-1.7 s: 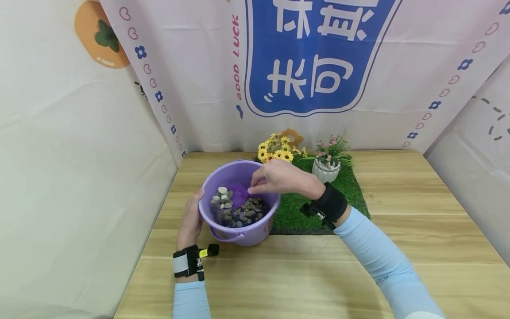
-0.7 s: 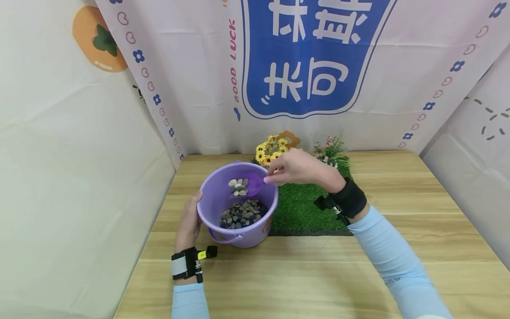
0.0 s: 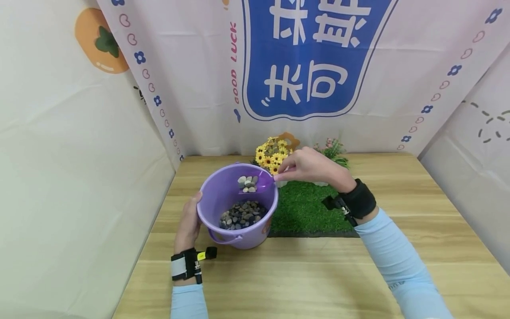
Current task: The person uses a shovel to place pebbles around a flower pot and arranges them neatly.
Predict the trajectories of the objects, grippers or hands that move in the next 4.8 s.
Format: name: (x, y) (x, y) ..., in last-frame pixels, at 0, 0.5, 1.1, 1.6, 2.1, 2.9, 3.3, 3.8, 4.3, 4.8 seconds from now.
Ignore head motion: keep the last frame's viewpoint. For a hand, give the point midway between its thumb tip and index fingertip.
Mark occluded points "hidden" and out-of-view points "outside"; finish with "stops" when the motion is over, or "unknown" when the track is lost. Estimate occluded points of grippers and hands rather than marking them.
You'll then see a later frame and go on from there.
small purple shovel with pink handle: (263, 182) (270, 178) (282, 175) (293, 175) (308, 178) (328, 190) (332, 194) (335, 196) (339, 196) (349, 195)
scoopful of mixed pebbles: (248, 183) (254, 179) (266, 175) (275, 175) (291, 177) (312, 188) (317, 191) (320, 193) (323, 192) (325, 191)
right hand: (270, 180) (278, 176) (293, 175) (305, 176) (321, 179) (337, 193) (340, 196) (340, 197) (346, 197) (354, 197)

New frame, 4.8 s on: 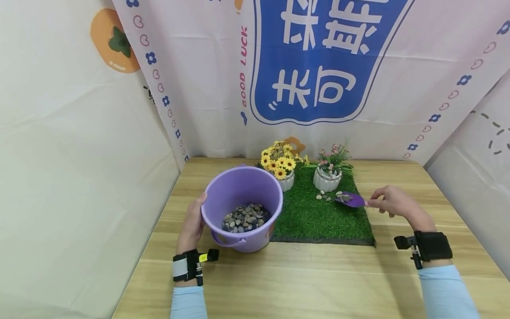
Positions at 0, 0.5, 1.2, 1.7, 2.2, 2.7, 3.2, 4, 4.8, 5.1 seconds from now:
small purple shovel with pink handle: (355, 201) (360, 200) (376, 209) (357, 209) (348, 194) (326, 183) (305, 182) (278, 191) (259, 204) (251, 207)
right hand: (360, 203) (368, 202) (385, 209) (373, 209) (365, 196) (346, 185) (323, 184) (291, 191) (267, 200) (260, 202)

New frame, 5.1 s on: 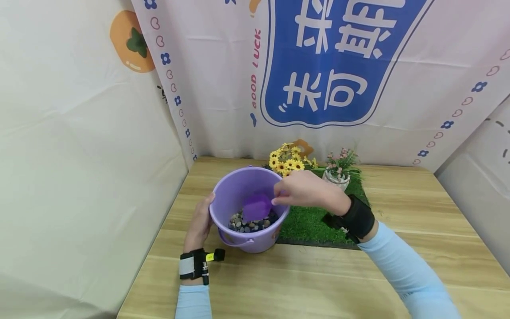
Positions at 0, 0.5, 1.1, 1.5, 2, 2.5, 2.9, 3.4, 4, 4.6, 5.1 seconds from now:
small purple shovel with pink handle: (261, 207) (251, 212) (255, 216) (260, 216) (260, 217) (255, 217) (253, 217) (253, 217) (248, 216) (246, 214) (246, 211)
scoopful of mixed pebbles: hidden hidden hidden hidden hidden hidden hidden (241, 221) (237, 220) (234, 218) (231, 214)
right hand: (270, 203) (260, 206) (259, 208) (262, 208) (260, 207) (258, 211) (254, 213) (251, 214) (251, 213) (250, 208) (253, 204)

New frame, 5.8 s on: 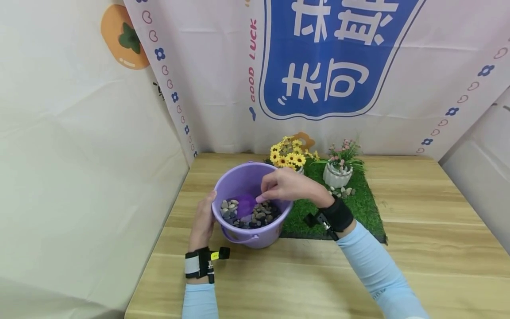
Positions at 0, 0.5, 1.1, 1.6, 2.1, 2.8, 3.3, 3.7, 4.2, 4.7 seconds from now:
small purple shovel with pink handle: (246, 205) (249, 200) (254, 193) (264, 189) (274, 184) (288, 179) (302, 172) (315, 169) (330, 170) (334, 178)
scoopful of mixed pebbles: (230, 207) (234, 202) (238, 195) (248, 190) (258, 184) (273, 177) (286, 170) (300, 166) (315, 166) (321, 172)
right hand: (256, 198) (262, 194) (268, 189) (278, 186) (289, 181) (306, 176) (320, 171) (333, 170) (349, 172) (352, 179)

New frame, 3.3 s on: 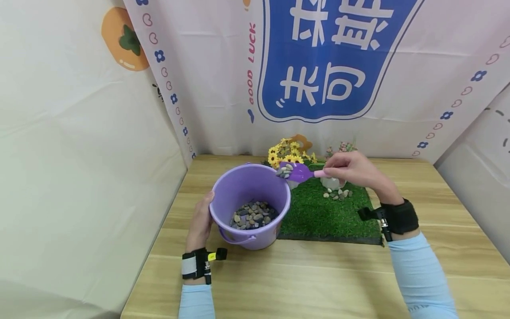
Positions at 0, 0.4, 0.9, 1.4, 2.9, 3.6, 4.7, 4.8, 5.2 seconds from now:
small purple shovel with pink handle: (300, 173) (312, 171) (327, 172) (332, 180) (335, 193) (333, 195) (345, 193) (347, 193) (345, 188)
scoopful of mixed pebbles: (284, 171) (298, 167) (312, 168) (319, 174) (322, 189) (322, 193) (318, 195) stops
right hand: (318, 173) (330, 172) (346, 174) (349, 181) (347, 195) (344, 194) (355, 192) stops

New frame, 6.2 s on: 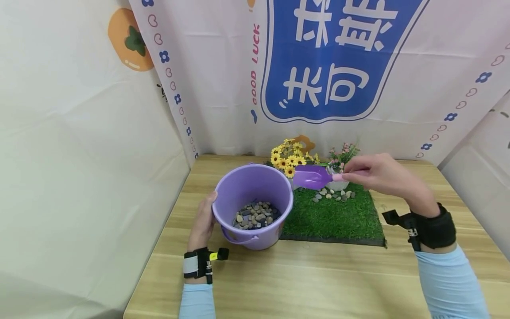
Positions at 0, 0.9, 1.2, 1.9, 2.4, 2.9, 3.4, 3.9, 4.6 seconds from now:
small purple shovel with pink handle: (316, 177) (294, 185) (290, 190) (281, 199) (275, 200) (263, 203) (260, 214) (260, 219) (253, 217)
right hand: (337, 179) (310, 185) (304, 188) (294, 196) (282, 196) (269, 198) (263, 207) (262, 212) (256, 213)

